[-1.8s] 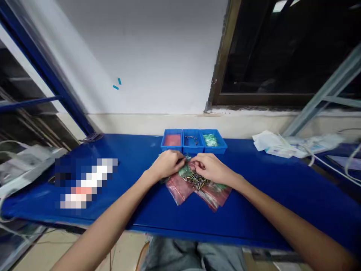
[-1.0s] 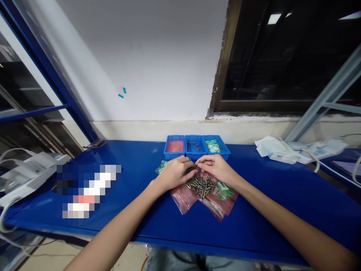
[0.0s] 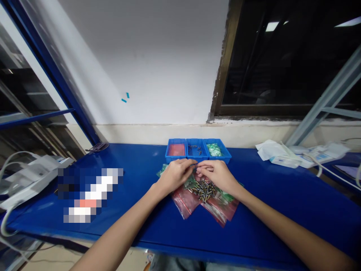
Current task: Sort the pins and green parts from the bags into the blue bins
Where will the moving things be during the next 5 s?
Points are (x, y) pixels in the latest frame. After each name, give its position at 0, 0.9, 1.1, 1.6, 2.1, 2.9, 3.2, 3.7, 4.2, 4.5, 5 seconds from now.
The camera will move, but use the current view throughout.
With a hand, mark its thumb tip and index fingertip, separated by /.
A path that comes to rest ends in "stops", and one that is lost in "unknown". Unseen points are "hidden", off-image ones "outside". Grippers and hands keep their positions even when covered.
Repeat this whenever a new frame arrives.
left hand: (194, 168)/(198, 164) (198, 165)/(203, 166) (195, 164)/(200, 161) (195, 170)/(198, 165) (196, 166)/(199, 167) (196, 168)/(197, 167) (195, 164)/(197, 162) (190, 154)/(195, 156) (178, 147)/(187, 150) (187, 156)/(190, 151) (173, 149)/(175, 148)
right hand: (197, 169)/(195, 170) (199, 168)/(197, 171) (199, 167)/(199, 170) (198, 167)/(200, 173) (201, 161)/(200, 172) (198, 166)/(197, 170) (197, 169)/(197, 171) (202, 163)/(200, 164) (204, 163)/(198, 155) (203, 169)/(198, 162) (199, 176)/(196, 178)

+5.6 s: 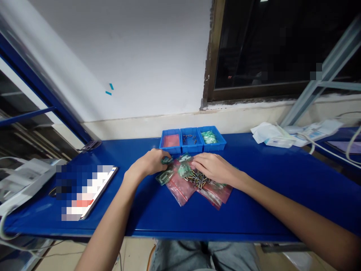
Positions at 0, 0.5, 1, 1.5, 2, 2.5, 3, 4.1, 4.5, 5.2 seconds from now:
small green bag of parts: (165, 178) (165, 178) (165, 178) (162, 180) (173, 161) (182, 162) (190, 152) (192, 146) stops
small green bag of parts: (167, 160) (177, 159) (177, 161) (177, 161) hidden hidden hidden hidden hidden hidden
left hand: (165, 164)/(173, 160) (176, 160)/(182, 158) (173, 159)/(173, 156) (170, 179)/(166, 171) (179, 153)/(175, 152) (186, 152)/(184, 155) (186, 151)/(186, 141) (190, 158)/(195, 148) (190, 154)/(196, 147) (194, 153)/(191, 144)
right hand: (194, 164)/(192, 167) (196, 161)/(194, 164) (198, 159)/(196, 162) (191, 170)/(187, 166) (194, 165)/(186, 149) (195, 164)/(188, 159) (198, 154)/(197, 159) (201, 149)/(196, 138) (198, 151)/(196, 146) (197, 151)/(198, 154)

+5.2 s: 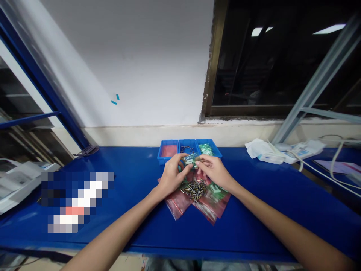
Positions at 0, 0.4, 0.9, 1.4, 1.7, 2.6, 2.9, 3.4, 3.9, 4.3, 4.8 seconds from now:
small green bag of parts: (191, 160) (191, 165) (196, 164) (211, 148) (206, 149) stops
left hand: (191, 165)/(189, 156) (192, 165)/(192, 158) (191, 168)/(194, 162) (189, 167)/(194, 164) (186, 165)/(191, 165) (171, 167)/(177, 168) (175, 176)/(177, 170) (176, 174)/(182, 169) (186, 173)/(189, 171) stops
right hand: (195, 163)/(195, 166) (194, 164)/(193, 162) (195, 166)/(193, 158) (212, 146)/(212, 145) (210, 145)/(208, 145) (204, 157)/(202, 156) (188, 179)/(183, 180) (191, 175)/(190, 178) (192, 183)/(190, 186) (194, 179)/(194, 185) (201, 174)/(196, 178)

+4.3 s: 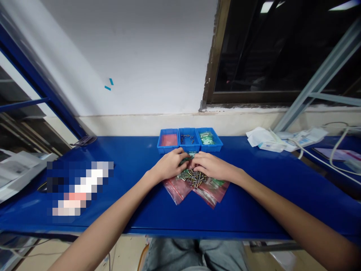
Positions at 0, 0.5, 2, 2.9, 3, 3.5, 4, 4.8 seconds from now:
left hand: (188, 162)/(191, 159) (188, 160)/(191, 158) (188, 152)/(192, 142) (189, 156)/(192, 153) (190, 155)/(191, 155) (192, 152)/(192, 152) (190, 158)/(190, 159) (192, 153)/(190, 153)
right hand: (195, 167)/(195, 172) (201, 162)/(197, 166) (194, 154)/(193, 158) (194, 154)/(196, 159) (195, 153)/(195, 157) (191, 157)/(191, 160) (193, 153)/(193, 157) (191, 159)/(191, 160)

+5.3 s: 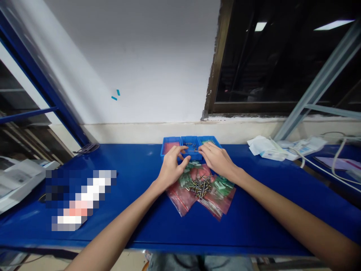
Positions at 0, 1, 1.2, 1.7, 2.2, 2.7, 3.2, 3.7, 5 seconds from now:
left hand: (189, 157)/(189, 149) (193, 171)/(195, 170) (192, 171)/(195, 170) (193, 168)/(195, 169) (192, 168)/(194, 168) (191, 166)/(194, 167) (191, 166)/(194, 167) (192, 168)/(194, 169) (194, 176)/(198, 176)
right hand: (201, 152)/(198, 153) (202, 176)/(202, 181) (202, 177)/(202, 181) (207, 174)/(199, 175) (204, 173)/(199, 175) (205, 174)/(197, 178) (207, 175)/(197, 179) (198, 170)/(191, 169) (198, 166)/(199, 166)

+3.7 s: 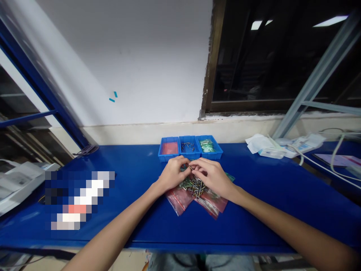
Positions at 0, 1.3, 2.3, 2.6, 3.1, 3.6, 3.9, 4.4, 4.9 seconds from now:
metal pin: (191, 167) (194, 164) (193, 163) (193, 161) (194, 166) (193, 163) (192, 161) (192, 146) hidden
left hand: (189, 167)/(191, 168) (191, 175)/(195, 175) (191, 167)/(193, 166) (192, 162)/(194, 163) (194, 163)/(192, 163) (192, 162)/(192, 164) (193, 160)/(190, 160) (183, 152)/(183, 155) (185, 166)/(185, 166)
right hand: (195, 169)/(188, 168) (194, 165)/(195, 165) (194, 164)/(198, 175) (194, 165)/(193, 165) (193, 168)/(194, 171) (195, 164)/(193, 165) (192, 165)/(190, 170) (194, 146)/(194, 148) (197, 173)/(196, 175)

